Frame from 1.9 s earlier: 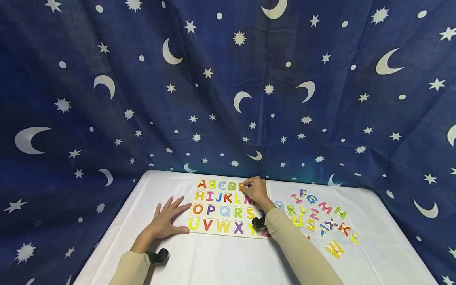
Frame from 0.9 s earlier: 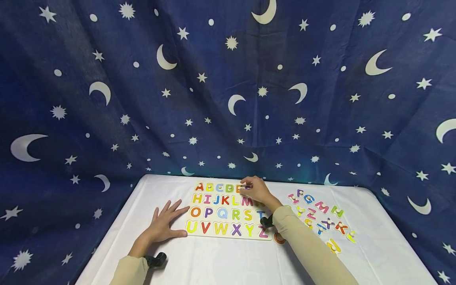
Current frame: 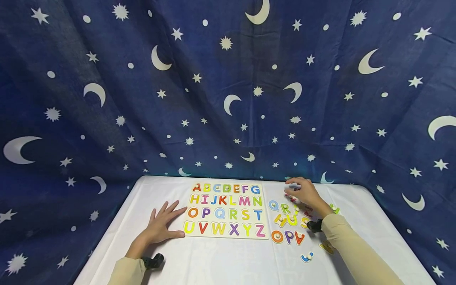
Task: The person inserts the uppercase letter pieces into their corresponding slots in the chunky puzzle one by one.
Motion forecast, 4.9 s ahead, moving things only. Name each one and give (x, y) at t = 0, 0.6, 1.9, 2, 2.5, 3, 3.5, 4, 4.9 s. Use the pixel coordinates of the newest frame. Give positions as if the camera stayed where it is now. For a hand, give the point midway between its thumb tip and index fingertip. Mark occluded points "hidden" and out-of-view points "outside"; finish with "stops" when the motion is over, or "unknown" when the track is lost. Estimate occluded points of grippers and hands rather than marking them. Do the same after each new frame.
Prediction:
purple letter F piece: (297, 192) (297, 191) (297, 190) (296, 188) (279, 185) (261, 184) (249, 187) (245, 188) (245, 188)
right hand: (288, 187) (299, 193) (300, 192) (299, 190) (282, 186) (263, 186) (251, 187) (247, 188) (246, 188)

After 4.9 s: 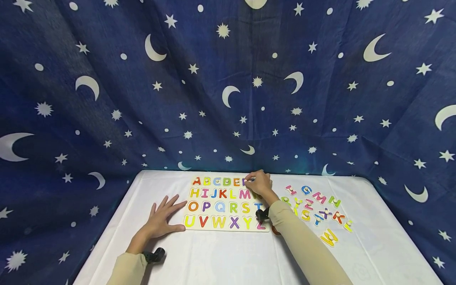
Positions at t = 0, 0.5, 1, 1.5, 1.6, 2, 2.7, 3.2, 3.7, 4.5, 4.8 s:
blue letter G piece: (306, 190) (306, 190) (306, 190) (306, 190) (306, 190) (306, 190) (305, 189) (305, 189) (299, 183) (272, 179) (261, 178)
right hand: (246, 182) (247, 182) (248, 179) (281, 178) (289, 179) (307, 188) (309, 191) (309, 191) (303, 183) (274, 179) (263, 178)

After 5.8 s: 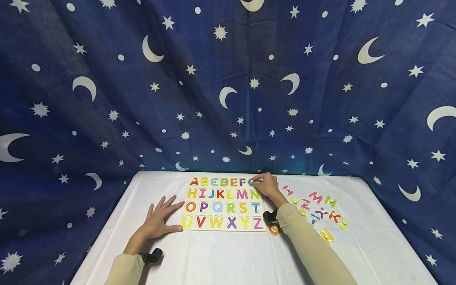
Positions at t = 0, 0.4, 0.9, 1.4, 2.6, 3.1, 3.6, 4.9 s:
right hand: (253, 182) (254, 182) (253, 181) (254, 182) (268, 181) (282, 191) (279, 206) (280, 212)

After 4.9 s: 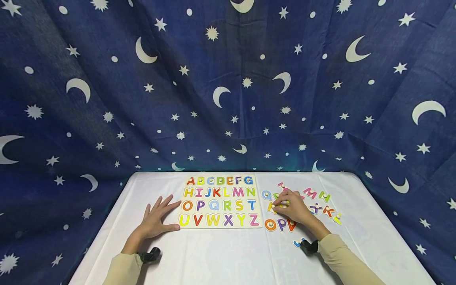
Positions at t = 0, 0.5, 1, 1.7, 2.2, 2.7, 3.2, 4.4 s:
yellow letter H piece: (273, 208) (272, 207) (266, 200) (236, 191) (212, 188) (193, 190) (188, 193) (189, 193)
right hand: (275, 209) (275, 208) (268, 201) (237, 191) (215, 189) (194, 190) (188, 193) (189, 191)

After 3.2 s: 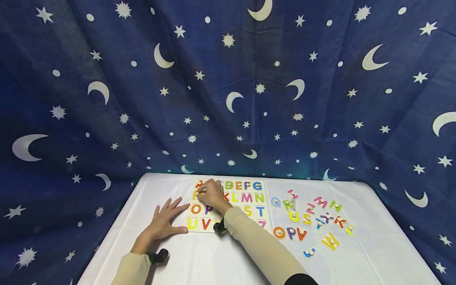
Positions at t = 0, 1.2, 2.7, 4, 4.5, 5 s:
right hand: (197, 196) (199, 194) (274, 192) (320, 202) (332, 212) (335, 217)

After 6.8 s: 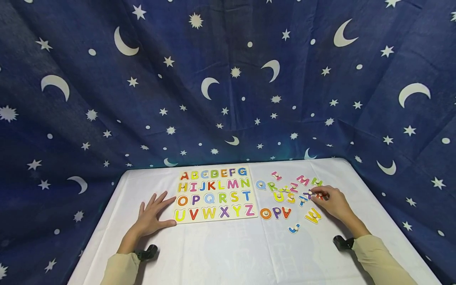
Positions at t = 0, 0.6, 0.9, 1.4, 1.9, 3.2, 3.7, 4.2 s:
right hand: (314, 195) (314, 194) (314, 195) (313, 194) (314, 194) (325, 181) stops

